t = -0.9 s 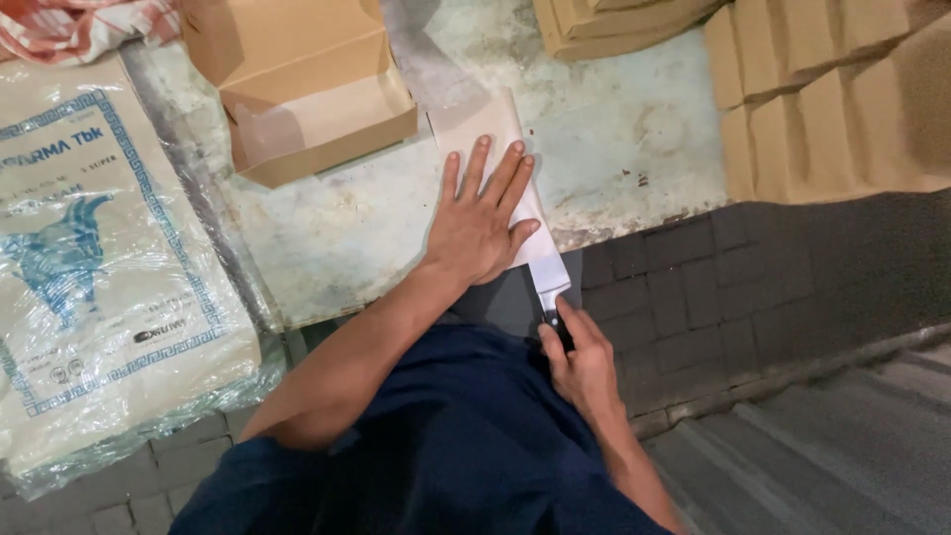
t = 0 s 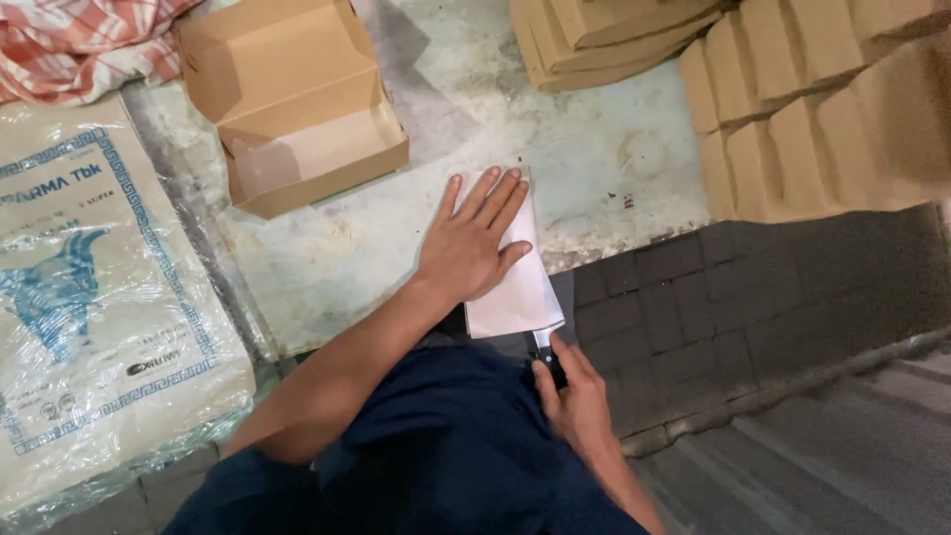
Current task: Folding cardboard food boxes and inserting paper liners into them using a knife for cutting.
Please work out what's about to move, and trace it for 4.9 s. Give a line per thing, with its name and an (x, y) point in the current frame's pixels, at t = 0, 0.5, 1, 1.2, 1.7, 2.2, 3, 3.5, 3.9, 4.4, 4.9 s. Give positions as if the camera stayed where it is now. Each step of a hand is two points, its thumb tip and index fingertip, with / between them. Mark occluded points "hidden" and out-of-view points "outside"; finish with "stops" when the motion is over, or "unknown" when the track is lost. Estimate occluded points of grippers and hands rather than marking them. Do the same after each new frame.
black-handled kitchen knife: (539, 330) (551, 261) (600, 259) (600, 226) (545, 160) (519, 158) (517, 174) stops
paper liner sheets: (508, 260) (510, 261) (502, 251) (505, 243) (470, 225) (105, 313) (119, 297) stops
brown cardboard food box: (294, 104) (294, 104) (294, 104) (294, 104) (294, 104) (294, 104) (317, 97) (383, 150) (395, 140) (397, 147) (403, 143)
left hand: (530, 243)/(524, 181) (532, 240)/(523, 182) (528, 241)/(517, 180) (548, 339)/(549, 258) (482, 297)/(485, 283) outside (167, 64)/(185, 94) (310, 226)/(274, 140) (371, 231)/(332, 179) (383, 241)/(343, 188) (418, 244)/(376, 178)
right hand: (539, 362)/(551, 331) (544, 335)/(557, 308) (596, 344)/(612, 314) (607, 306)/(621, 275) (570, 230)/(580, 197) (543, 222)/(550, 187) (406, 183)/(430, 163) (455, 134)/(472, 108) (372, 264)/(375, 192) (374, 215)/(376, 199) (431, 248)/(447, 180)

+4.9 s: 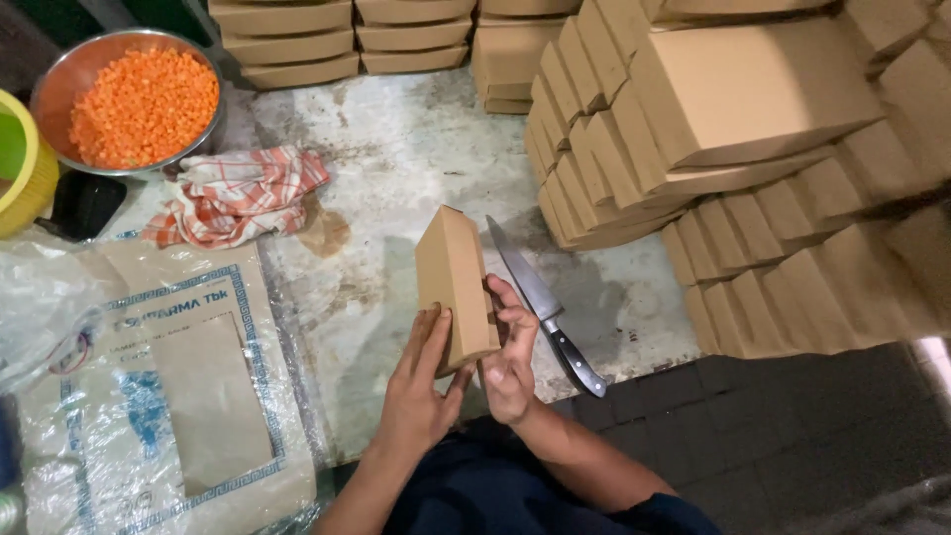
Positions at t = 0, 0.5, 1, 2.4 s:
black-handled kitchen knife: (544, 308) (562, 347) (540, 303) (89, 366)
brown cardboard food box: (456, 288) (625, 173) (795, 42) outside
left hand: (468, 366)/(445, 316) (560, 248)/(582, 266) (714, 36)/(805, 29) (125, 433)/(73, 428)
right hand: (489, 369)/(501, 321) (550, 357)/(564, 324) (556, 369)/(561, 340) (464, 92)/(496, 48)

